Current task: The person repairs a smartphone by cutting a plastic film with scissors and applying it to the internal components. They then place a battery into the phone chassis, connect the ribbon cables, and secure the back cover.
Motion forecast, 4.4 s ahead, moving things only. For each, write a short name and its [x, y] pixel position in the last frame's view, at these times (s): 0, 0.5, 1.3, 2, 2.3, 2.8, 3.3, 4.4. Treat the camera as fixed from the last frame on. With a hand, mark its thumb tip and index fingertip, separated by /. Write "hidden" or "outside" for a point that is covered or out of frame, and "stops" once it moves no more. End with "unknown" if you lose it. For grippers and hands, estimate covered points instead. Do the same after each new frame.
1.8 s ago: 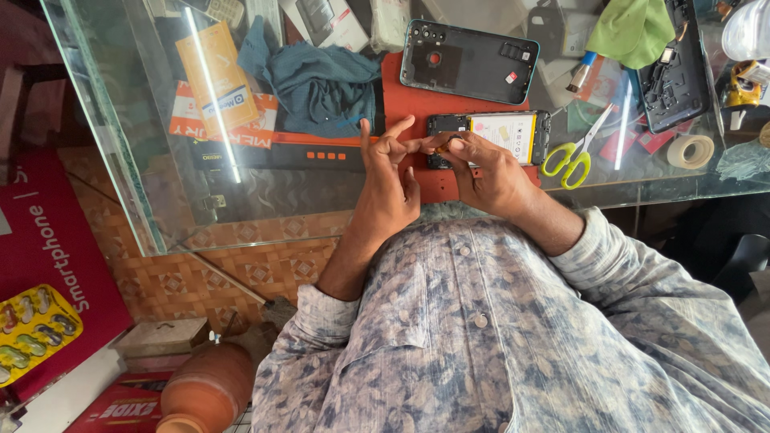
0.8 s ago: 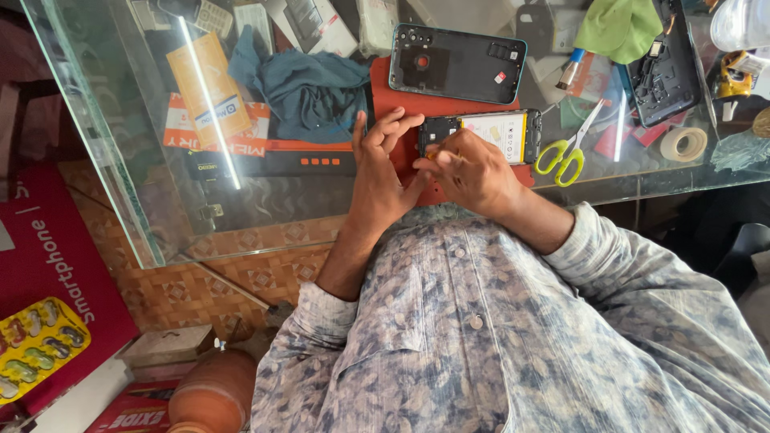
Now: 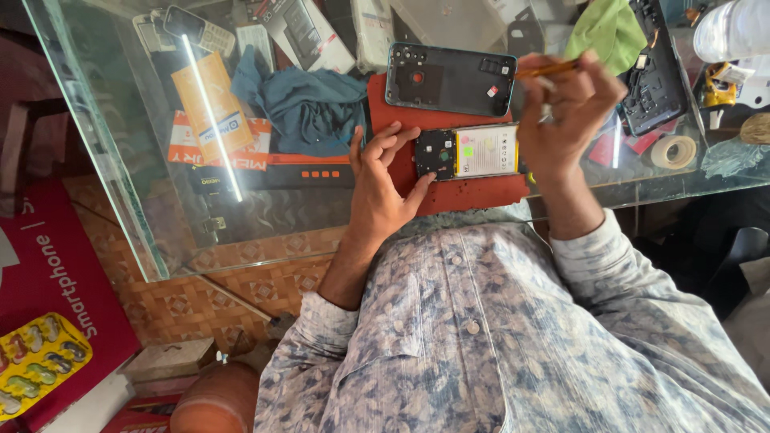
orange precision screwdriver: [551, 70] [556, 55] [490, 131] [476, 151] [443, 134] [431, 124] [444, 122] [439, 122]
left hand: [431, 174]/[400, 141] [432, 177]/[401, 142] [436, 159]/[436, 150] [439, 156]/[432, 149] [418, 147]/[423, 135] [397, 156]/[420, 131] [414, 150]/[415, 129] [419, 155]/[417, 135]
right hand: [532, 79]/[581, 59] [536, 64]/[587, 39] [475, 145]/[529, 108] [462, 160]/[495, 144] [449, 136]/[466, 120] [441, 125]/[447, 107] [430, 128]/[459, 107] [437, 125]/[448, 108]

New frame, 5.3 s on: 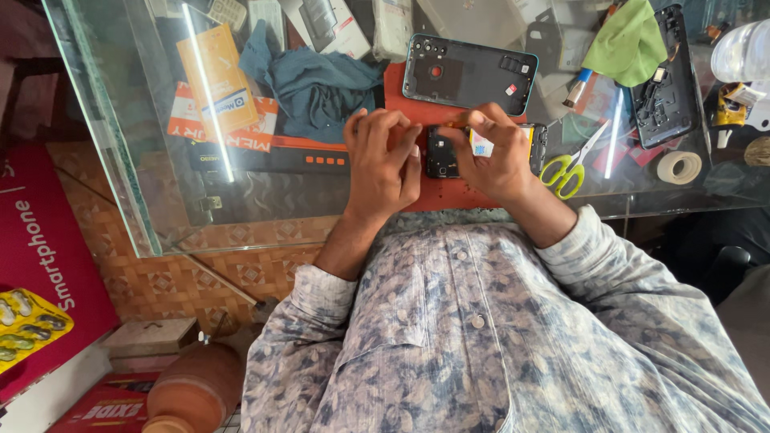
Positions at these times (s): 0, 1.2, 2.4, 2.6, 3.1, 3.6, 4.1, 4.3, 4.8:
orange precision screwdriver: [467, 129] [488, 144] [475, 132] [472, 126] [466, 125] [465, 124] [480, 98] [505, 118] [461, 125]
open smartphone chassis with white and yellow battery: [484, 148] [481, 154] [455, 174] [457, 177] [456, 177] [456, 178] [444, 164] [439, 170] [450, 165]
left hand: [414, 152]/[419, 129] [438, 152]/[427, 124] [433, 159]/[438, 146] [440, 161]/[440, 156] [441, 161]/[443, 154] [442, 159]/[442, 152] [397, 148]/[403, 137] [404, 172]/[389, 134] [428, 174]/[401, 141]
right hand: [446, 124]/[476, 107] [474, 190]/[481, 121] [446, 155]/[456, 148] [450, 162]/[450, 147] [442, 165]/[448, 152] [440, 164]/[445, 148] [484, 121]/[465, 108] [494, 133]/[499, 118] [448, 138]/[487, 117]

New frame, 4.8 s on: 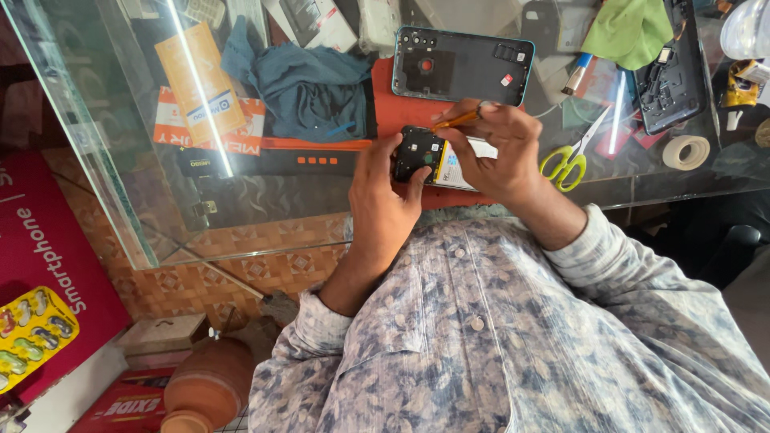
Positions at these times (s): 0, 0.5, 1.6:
orange precision screwdriver: [460, 119] [442, 121] [440, 123]
left hand: [427, 169]/[398, 136] [442, 188]/[403, 138] [444, 188]/[405, 138]
right hand: [446, 132]/[487, 111] [435, 135]/[462, 113] [434, 135]/[457, 112]

